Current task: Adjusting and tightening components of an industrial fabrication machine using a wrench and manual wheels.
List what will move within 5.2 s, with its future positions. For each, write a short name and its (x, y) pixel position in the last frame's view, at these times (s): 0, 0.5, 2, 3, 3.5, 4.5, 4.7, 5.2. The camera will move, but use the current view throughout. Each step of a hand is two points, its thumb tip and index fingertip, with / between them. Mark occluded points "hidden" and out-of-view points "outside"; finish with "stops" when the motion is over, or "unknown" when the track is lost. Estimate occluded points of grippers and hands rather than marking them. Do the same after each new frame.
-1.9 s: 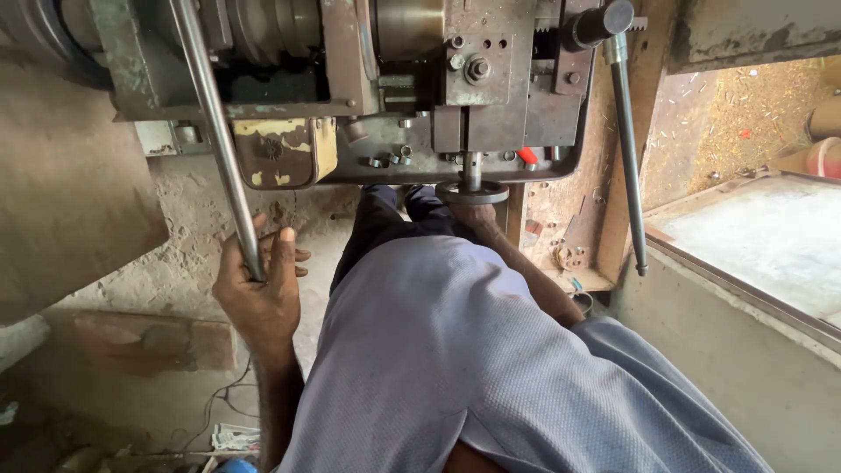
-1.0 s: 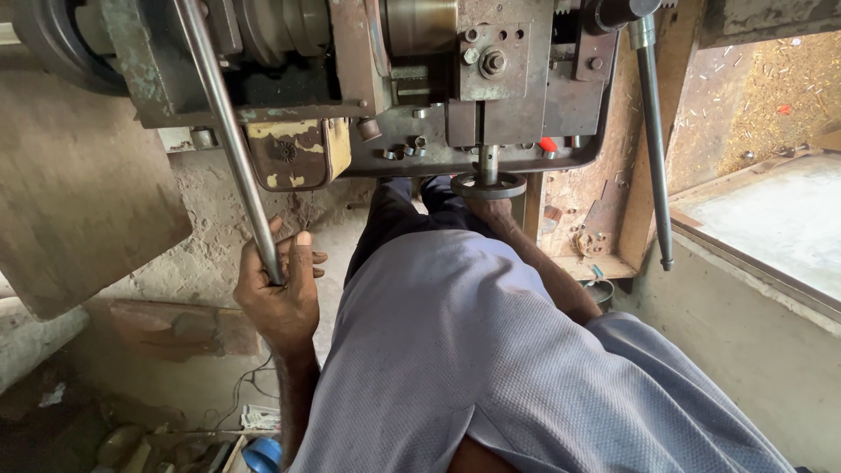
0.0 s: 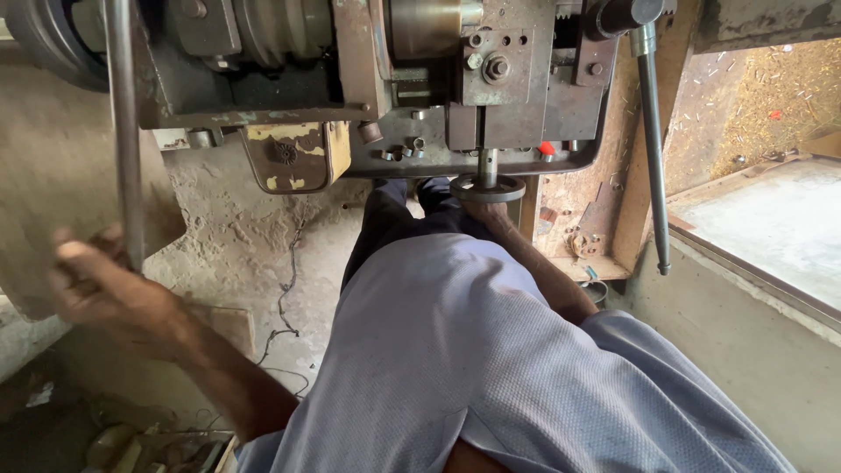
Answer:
long steel lever: (126, 137) (128, 137) (110, 110) (127, 119) (125, 118) (121, 121) stops
black handwheel: (488, 188) (490, 194) (491, 198) (500, 198) (501, 199) stops
left hand: (83, 253)/(98, 238) (30, 302)/(49, 262) outside/(9, 267) (10, 300)/(31, 269) (12, 308)/(32, 270) (7, 304)/(31, 275) stops
right hand: (454, 193)/(460, 180) (456, 200)/(461, 189) (489, 222)/(481, 229) (541, 205)/(503, 218) (555, 205)/(515, 214) (567, 200)/(530, 229) (566, 200)/(528, 230) (502, 211)/(495, 216)

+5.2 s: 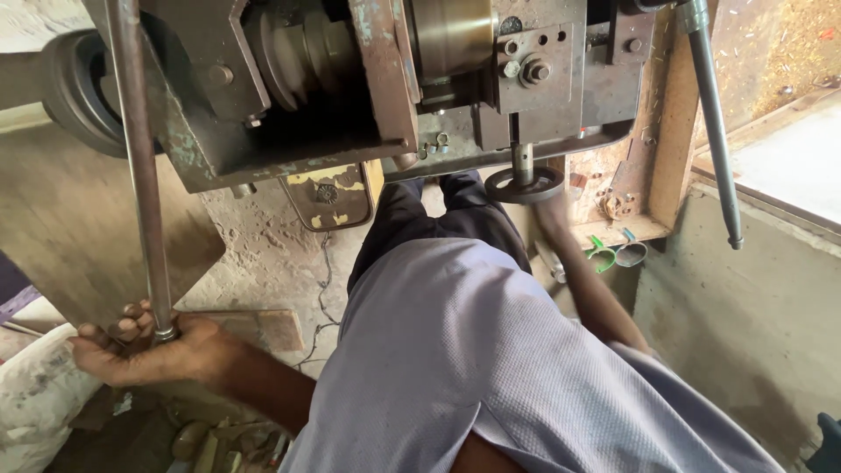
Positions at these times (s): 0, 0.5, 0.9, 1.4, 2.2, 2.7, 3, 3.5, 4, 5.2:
left hand: (79, 360)/(92, 327) (150, 331)/(101, 353) (161, 313)/(105, 343) (56, 360)/(79, 326) (70, 356)/(95, 324) (74, 362)/(95, 322) (73, 360)/(90, 325) (73, 363)/(80, 330) (142, 309)/(88, 342) (117, 337)/(74, 350)
right hand: (527, 190)/(520, 195) (521, 193)/(515, 182) (497, 196)/(487, 185) (518, 209)/(515, 206) (582, 182)/(540, 197) (589, 176)/(552, 207) (539, 186)/(520, 211) (505, 209)/(494, 212) (486, 188)/(487, 187) (591, 181)/(550, 199)

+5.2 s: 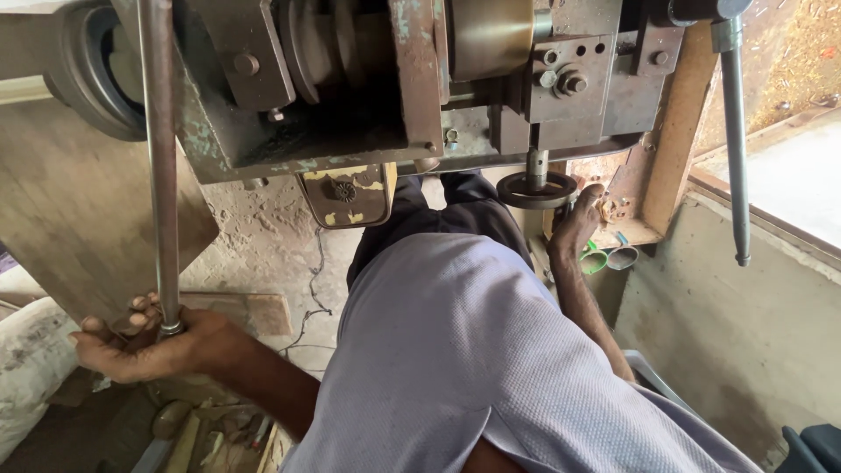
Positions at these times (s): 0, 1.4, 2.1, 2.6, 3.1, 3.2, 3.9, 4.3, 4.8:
long steel lever: (163, 166) (178, 188) (177, 184) (181, 180) (168, 168) (159, 163) (133, 135) (151, 139) (130, 128)
left hand: (123, 325)/(79, 338) (171, 308)/(112, 354) (145, 308)/(94, 341) (143, 313)/(90, 345) (147, 308)/(94, 348) (136, 314)/(86, 345) (145, 301)/(81, 338) (150, 308)/(92, 341) (73, 350)/(79, 319)
right hand: (603, 190)/(560, 204) (507, 207)/(504, 207) (541, 205)/(538, 193) (595, 191)/(557, 192) (604, 187)/(563, 204) (601, 188)/(559, 209) (525, 214)/(514, 222) (514, 190)/(513, 187) (515, 201)/(515, 188)

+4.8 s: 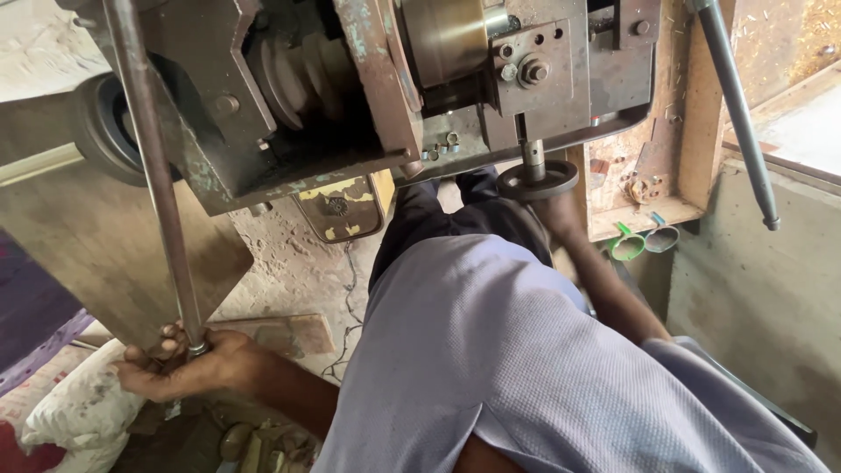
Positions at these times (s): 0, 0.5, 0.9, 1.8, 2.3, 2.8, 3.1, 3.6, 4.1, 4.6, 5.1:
long steel lever: (158, 176) (160, 178) (161, 181) (135, 185) (137, 233) (145, 222) (145, 201) (161, 184) (156, 178) (163, 181) (166, 181)
black handwheel: (536, 180) (537, 178) (537, 176) (525, 179) (513, 176) (510, 176) (510, 177) (526, 177) (538, 179) stops
left hand: (129, 380)/(133, 351) (127, 379)/(139, 353) (130, 381)/(138, 351) (138, 391)/(113, 376) (140, 377)/(164, 350) (158, 362)/(177, 342) (159, 366)/(177, 341) (195, 345)/(162, 353) (168, 345)/(124, 369) (168, 342)/(131, 369) (169, 355)/(141, 361)
right hand: (530, 193)/(529, 180) (595, 172)/(556, 193) (604, 166)/(568, 199) (522, 194)/(519, 188) (529, 179)/(534, 165) (532, 176)/(540, 168) (530, 179)/(538, 171) (482, 198)/(487, 194) (559, 191)/(554, 185) (575, 181)/(548, 195) (608, 173)/(571, 207)

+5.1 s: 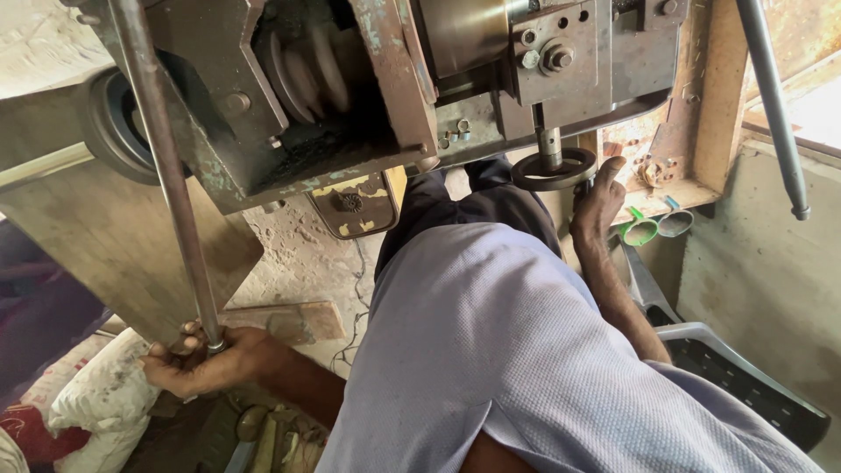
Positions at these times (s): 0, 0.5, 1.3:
left hand: (179, 350)/(151, 355) (180, 351)/(149, 362) (159, 375)/(159, 355)
right hand: (623, 161)/(583, 196) (626, 155)/(589, 193) (547, 194)/(538, 202)

